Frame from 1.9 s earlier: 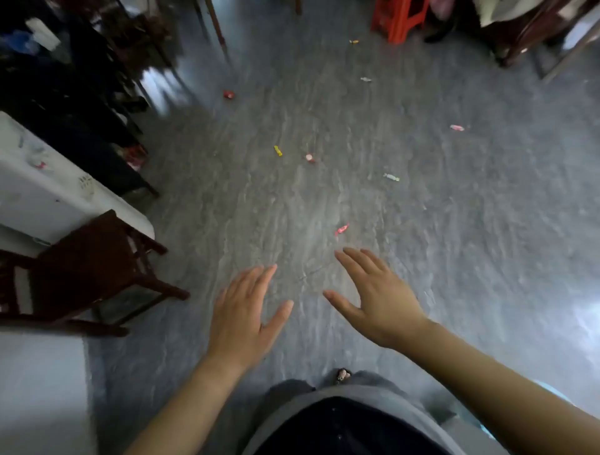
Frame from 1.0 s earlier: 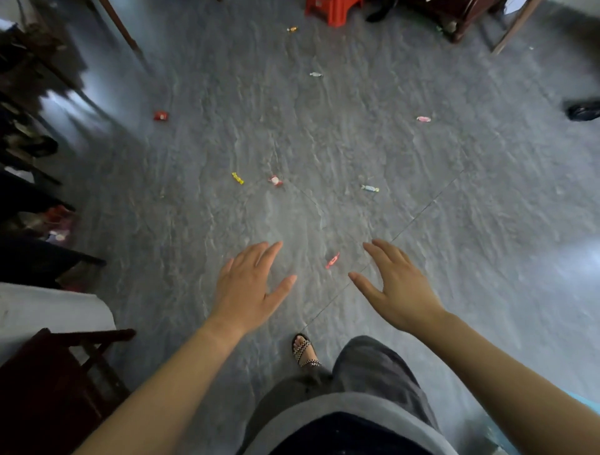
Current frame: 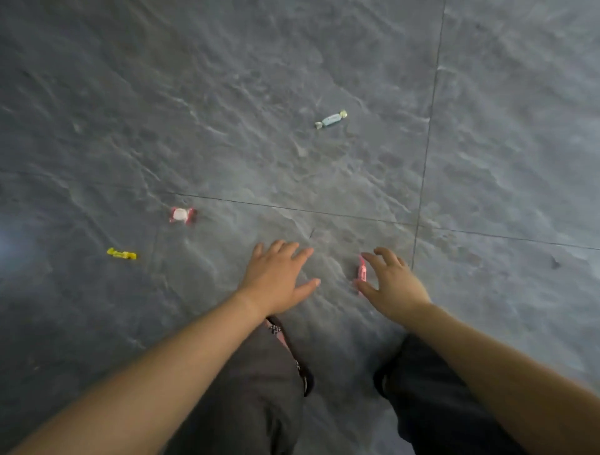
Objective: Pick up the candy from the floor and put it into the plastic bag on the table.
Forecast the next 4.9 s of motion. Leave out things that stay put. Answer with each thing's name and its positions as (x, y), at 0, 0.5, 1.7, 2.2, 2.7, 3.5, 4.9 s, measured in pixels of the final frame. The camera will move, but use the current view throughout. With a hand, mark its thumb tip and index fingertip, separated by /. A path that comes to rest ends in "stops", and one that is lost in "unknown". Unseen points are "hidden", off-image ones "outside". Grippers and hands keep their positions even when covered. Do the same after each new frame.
pink twist-wrapped candy: (362, 272) (362, 272) (254, 227) (271, 229) (281, 230) (280, 227) hidden
white candy in red-edged wrapper: (182, 215) (182, 215) (182, 215) (223, 232) (241, 252) (239, 243) hidden
left hand: (319, 279)/(311, 244) (304, 243)/(301, 222) (204, 237)/(192, 221) (229, 238)/(220, 222) (254, 257)/(237, 243) (246, 242)/(237, 234) unknown
right hand: (354, 279)/(362, 252) (349, 259)/(346, 245) (255, 229)/(255, 224) (274, 232)/(270, 225) (284, 233)/(277, 226) (278, 229)/(278, 225) unknown

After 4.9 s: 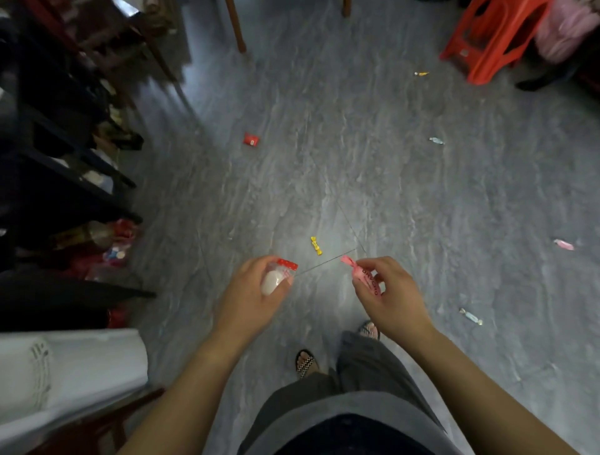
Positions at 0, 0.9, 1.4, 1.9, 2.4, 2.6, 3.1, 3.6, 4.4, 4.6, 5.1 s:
pink twist-wrapped candy: (364, 277) (415, 73) outside outside outside outside outside outside outside outside outside
white candy in red-edged wrapper: (276, 278) (342, 51) outside outside outside outside outside outside outside stops
left hand: (288, 277)/(281, 260) (354, 40)/(348, 39) outside outside outside outside outside outside outside outside outside
right hand: (355, 277)/(354, 267) (414, 47)/(412, 45) outside outside outside outside outside outside outside outside outside

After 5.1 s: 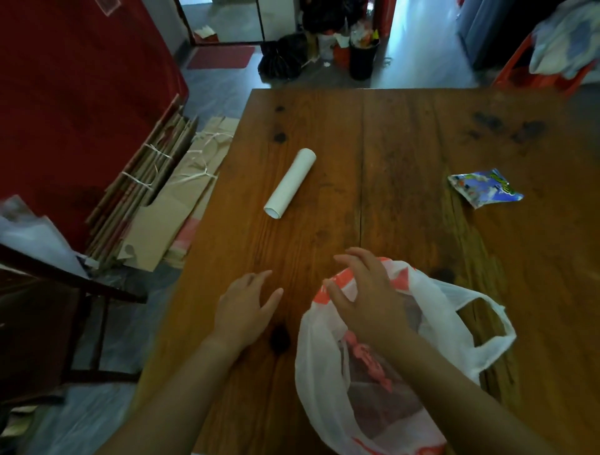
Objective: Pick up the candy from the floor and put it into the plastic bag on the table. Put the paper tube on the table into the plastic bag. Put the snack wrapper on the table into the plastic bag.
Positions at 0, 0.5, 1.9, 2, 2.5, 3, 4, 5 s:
white paper tube: (290, 183) (290, 183) (342, 231) (378, 254) (421, 348) (433, 343) (414, 355) (414, 355)
white and red plastic bag: (384, 361) (384, 361) (384, 361) (384, 361) (371, 355) (373, 361) (326, 337) (326, 337)
left hand: (280, 287)/(270, 266) (248, 230)/(246, 211) (264, 239)/(265, 226) (284, 252)/(287, 240) (366, 319)/(359, 293) (368, 340)/(356, 305) (429, 294)/(406, 259) (509, 210)/(494, 188)
right hand: (325, 279)/(333, 255) (271, 195)/(292, 178) (323, 250)/(347, 217) (357, 275)/(384, 241) (417, 376)/(433, 335) (430, 367)/(447, 328) (476, 317)/(497, 292) (539, 243)/(532, 223)

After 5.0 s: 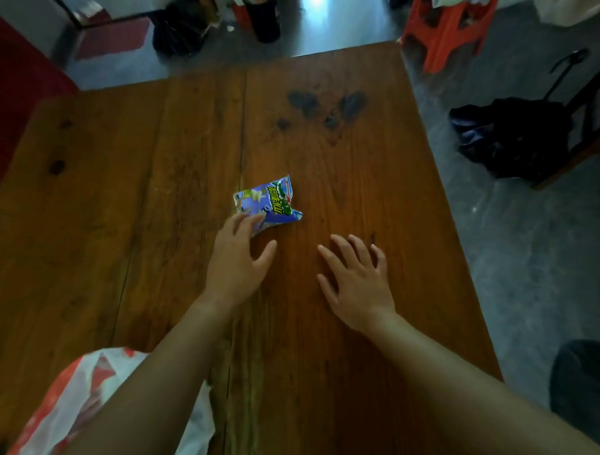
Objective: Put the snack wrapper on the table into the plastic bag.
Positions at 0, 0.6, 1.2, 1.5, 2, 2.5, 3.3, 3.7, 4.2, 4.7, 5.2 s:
blue snack wrapper: (268, 204) (278, 218) (278, 372) outside outside outside outside outside outside outside outside
white and red plastic bag: (98, 403) (98, 403) (98, 403) (98, 403) (98, 403) outside outside (138, 454) outside outside outside
left hand: (274, 240)/(260, 211) (280, 224)/(267, 204) (286, 403)/(266, 341) outside/(130, 424) outside outside/(47, 454) outside outside outside/(84, 451) outside/(19, 438) outside
right hand: (318, 275)/(320, 245) (320, 277)/(322, 248) (316, 360)/(320, 314) (208, 438)/(199, 402) outside/(132, 432) outside (164, 437)/(172, 406) (213, 427)/(233, 396) outside/(144, 424) outside/(111, 442) outside

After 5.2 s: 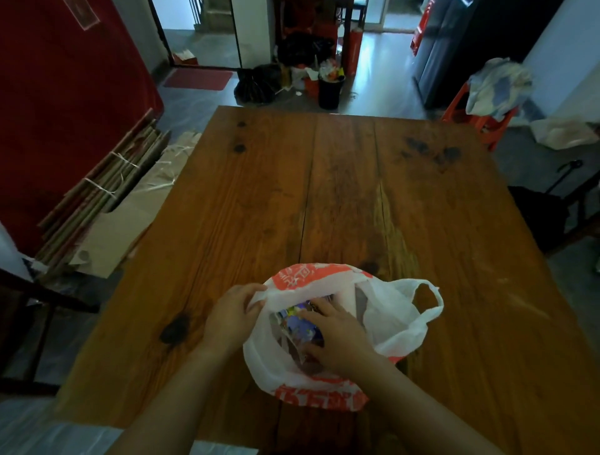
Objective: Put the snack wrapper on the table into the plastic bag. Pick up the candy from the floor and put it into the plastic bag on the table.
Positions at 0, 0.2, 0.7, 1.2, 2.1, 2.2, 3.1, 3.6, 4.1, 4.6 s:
blue snack wrapper: (304, 326) (307, 326) (323, 350) hidden hidden hidden hidden hidden hidden hidden
white and red plastic bag: (323, 335) (339, 334) (339, 334) (339, 334) hidden hidden hidden hidden hidden hidden
left hand: (264, 301)/(265, 285) (263, 316)/(256, 289) outside outside unknown
right hand: (300, 340)/(297, 303) (306, 336)/(309, 301) outside/(256, 398) outside unknown

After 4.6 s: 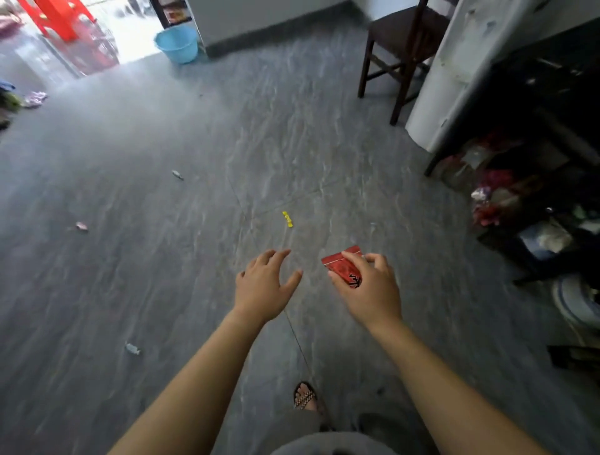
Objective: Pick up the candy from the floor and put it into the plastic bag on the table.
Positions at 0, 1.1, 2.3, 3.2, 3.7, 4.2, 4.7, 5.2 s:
red square candy packet: (344, 266) (244, 91) (283, 201) (236, 139) (207, 174) (214, 340) outside hidden
yellow twist-wrapped candy: (288, 219) (288, 219) (287, 219) (250, 184) (233, 236) (296, 374) outside hidden
left hand: (300, 268)/(288, 247) (198, 109)/(183, 114) (287, 216)/(280, 219) (250, 172)/(246, 178) (232, 217)/(231, 224) (287, 365)/(290, 372) outside unknown
right hand: (330, 273)/(343, 252) (237, 95)/(239, 92) (284, 204)/(278, 202) (240, 143)/(229, 145) (216, 177)/(197, 185) (229, 339)/(207, 361) outside unknown

